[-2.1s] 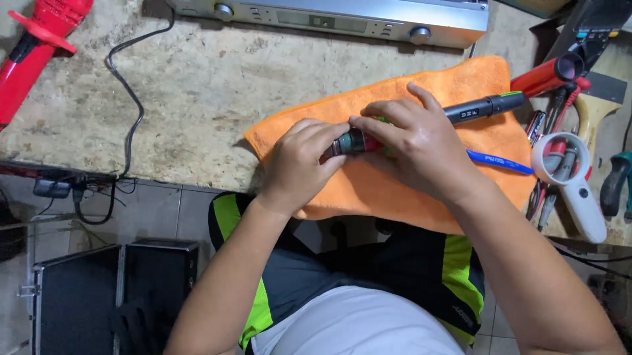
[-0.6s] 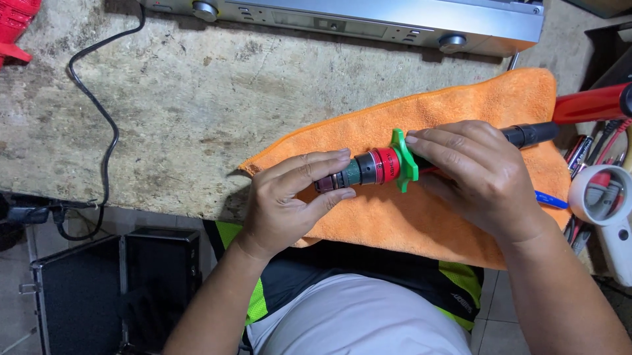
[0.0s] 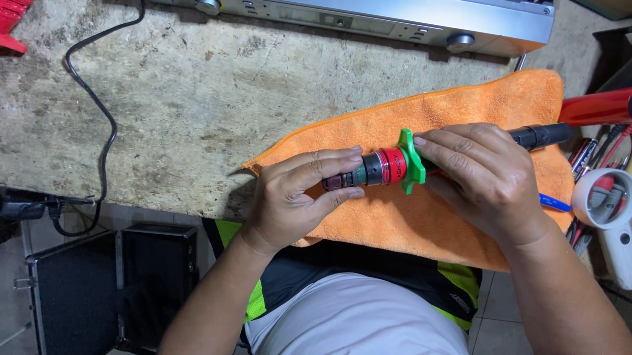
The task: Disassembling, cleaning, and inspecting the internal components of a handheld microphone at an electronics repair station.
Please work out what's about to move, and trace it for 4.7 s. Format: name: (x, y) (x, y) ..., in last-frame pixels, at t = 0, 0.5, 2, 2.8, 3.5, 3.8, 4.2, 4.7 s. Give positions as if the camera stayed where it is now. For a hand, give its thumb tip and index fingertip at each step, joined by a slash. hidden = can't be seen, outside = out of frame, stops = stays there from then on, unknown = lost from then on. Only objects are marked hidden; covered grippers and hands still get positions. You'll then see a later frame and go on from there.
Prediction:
red and black microphone with green ring: (419, 160) (421, 160) (413, 165) (418, 164) (414, 164) (420, 164) (436, 160) (420, 159)
left hand: (361, 194)/(358, 162) (360, 193)/(355, 155) (359, 192)/(354, 161) (352, 190)/(347, 153) (355, 191)/(347, 155) (355, 188)/(348, 150) (361, 191)/(335, 108) (400, 162)/(394, 115)
right hand: (417, 171)/(418, 143) (417, 173)/(418, 140) (415, 171)/(413, 147) (419, 173)/(419, 146) (419, 167)/(416, 147) (417, 176)/(418, 146) (415, 177)/(444, 139) (519, 239)/(608, 191)

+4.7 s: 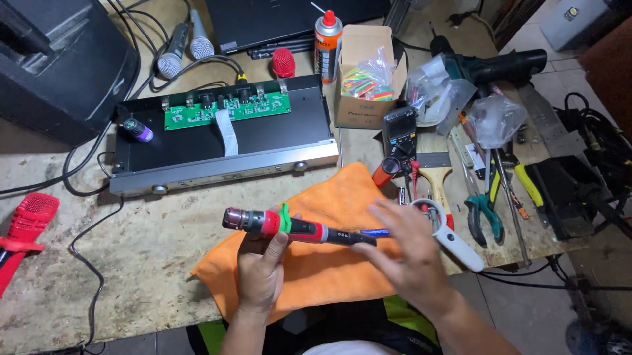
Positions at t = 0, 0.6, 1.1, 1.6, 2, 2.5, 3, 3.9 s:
red and black microphone with green ring: (298, 228) (271, 254) (267, 266) (238, 248) (236, 253) (230, 257) (233, 256) (223, 263)
white magnifying glass: (445, 235) (475, 209) stops
blue-handled cutters: (375, 234) (375, 234) (373, 242) (434, 218) (441, 219) stops
orange microfiber cloth: (316, 251) (316, 251) (316, 251) (316, 251) (326, 251) (323, 268) (316, 257) (316, 257)
red and black screwdriver: hidden hidden hidden hidden hidden (339, 190) (343, 170) (342, 163)
left hand: (281, 233)/(277, 209) (260, 226)/(267, 212) (280, 242)/(277, 227) (252, 258)/(255, 232) (259, 256)/(257, 229) (254, 257)/(251, 229) (259, 248)/(255, 223) (245, 249)/(237, 222)
right hand: (355, 252)/(368, 210) (476, 226)/(488, 213) (370, 258)/(379, 256) (424, 223)/(438, 215) (363, 185)/(343, 164) (355, 277)/(346, 265) (349, 194)/(331, 181) (349, 186)/(344, 190)

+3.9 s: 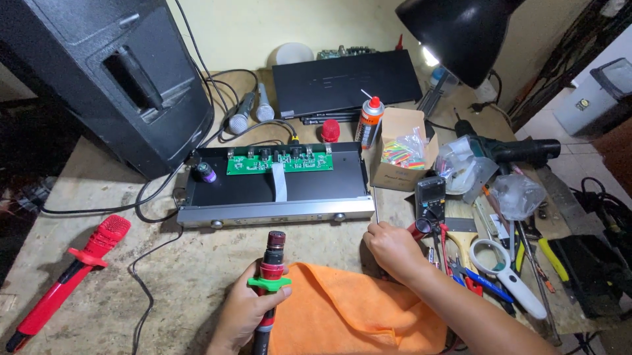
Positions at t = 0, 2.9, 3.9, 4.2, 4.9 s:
red and black microphone with green ring: (268, 298) (285, 275) (193, 260) (191, 274) (177, 320)
open receiver chassis with green circuit board: (278, 182) (278, 182) (281, 187) (276, 194) (278, 216)
red and black screwdriver: (376, 219) (395, 244) stops
left hand: (290, 286)/(283, 262) (305, 267)/(293, 242) (201, 238)/(187, 229) (202, 250)/(189, 247) (187, 295)/(176, 273)
right hand: (381, 241)/(375, 245) (474, 157)/(482, 158) (350, 198)/(375, 187) (352, 206)/(376, 188) (327, 234)/(354, 202)

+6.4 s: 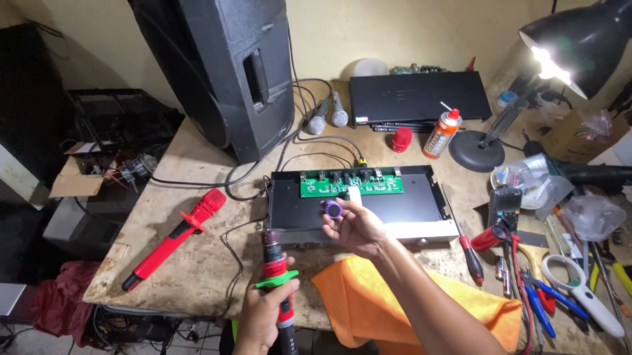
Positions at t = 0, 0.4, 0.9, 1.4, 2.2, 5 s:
red and black microphone with green ring: (280, 300) (341, 316) (342, 315) (324, 331) (328, 327) (340, 306)
purple and black microphone capsule: (333, 209) (400, 265) (512, 327) (452, 337) (461, 280) (473, 140)
left hand: (297, 282)/(289, 257) (364, 309)/(354, 284) (367, 315)/(359, 288) (347, 331)/(339, 307) (353, 327)/(347, 294) (340, 289)/(357, 298)
right hand: (337, 201)/(327, 205) (406, 257)/(386, 245) (477, 340)/(483, 298) (443, 345)/(452, 338) (443, 281)/(454, 279) (498, 136)/(505, 123)

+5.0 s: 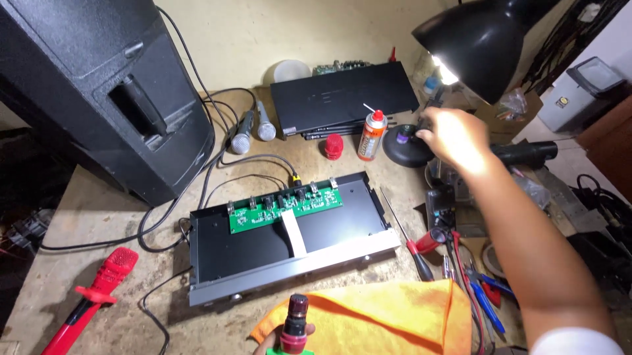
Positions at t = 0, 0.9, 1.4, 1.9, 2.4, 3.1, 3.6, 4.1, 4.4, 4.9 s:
red and black microphone with green ring: (292, 343) outside outside outside (300, 354) (292, 354) (269, 351) outside outside outside
red mesh microphone grille: (334, 147) (334, 147) (334, 147) (334, 147) (334, 147) (334, 147) (328, 145) (319, 184) (319, 281) (324, 315)
left hand: (290, 325)/(310, 329) outside/(339, 325) (356, 339)/(340, 309) (355, 343)/outside (325, 343)/(314, 331) (316, 342)/(305, 333) (293, 343)/(278, 322) outside/(283, 330) outside/(296, 348) outside
right hand: (421, 134)/(425, 119) (411, 309)/(407, 300) outside outside (431, 301)/(436, 276) (382, 243)/(382, 223) (317, 153)/(324, 135) (323, 182)/(319, 160) (325, 288)/(308, 252) (334, 325)/(312, 285)

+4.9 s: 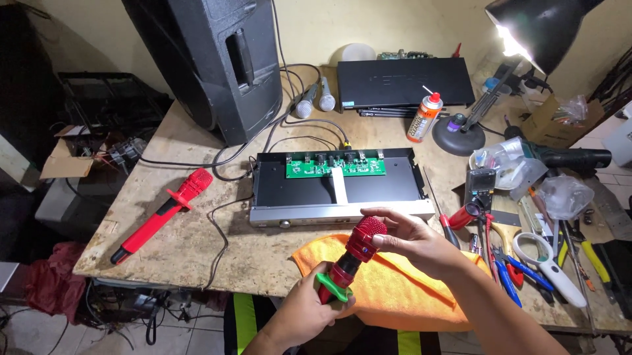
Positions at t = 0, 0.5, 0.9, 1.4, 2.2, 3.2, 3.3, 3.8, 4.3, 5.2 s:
red and black microphone with green ring: (328, 293) (329, 296) (332, 298) (328, 300) (337, 297) (366, 276) (370, 281) (359, 287) stops
red mesh microphone grille: (366, 238) (360, 255) (364, 260) (365, 258) (370, 261) (400, 235) (405, 239) (385, 248) (378, 248) (379, 248)
left hand: (355, 297)/(344, 282) (355, 302)/(348, 283) (357, 308)/(348, 288) (356, 314)/(351, 295) (354, 307)/(351, 283) (390, 284)/(385, 259) (394, 289)/(390, 268) (384, 293)/(376, 271) (379, 292)/(370, 274) (379, 290)/(372, 276)
right hand: (377, 240)/(361, 213) (370, 262)/(355, 236) (372, 268)/(357, 242) (372, 277)/(354, 249) (374, 273)/(356, 252) (410, 246)/(396, 237) (392, 219)/(423, 248) (393, 250)/(386, 246) (388, 253)/(366, 229) (378, 238)/(363, 230)

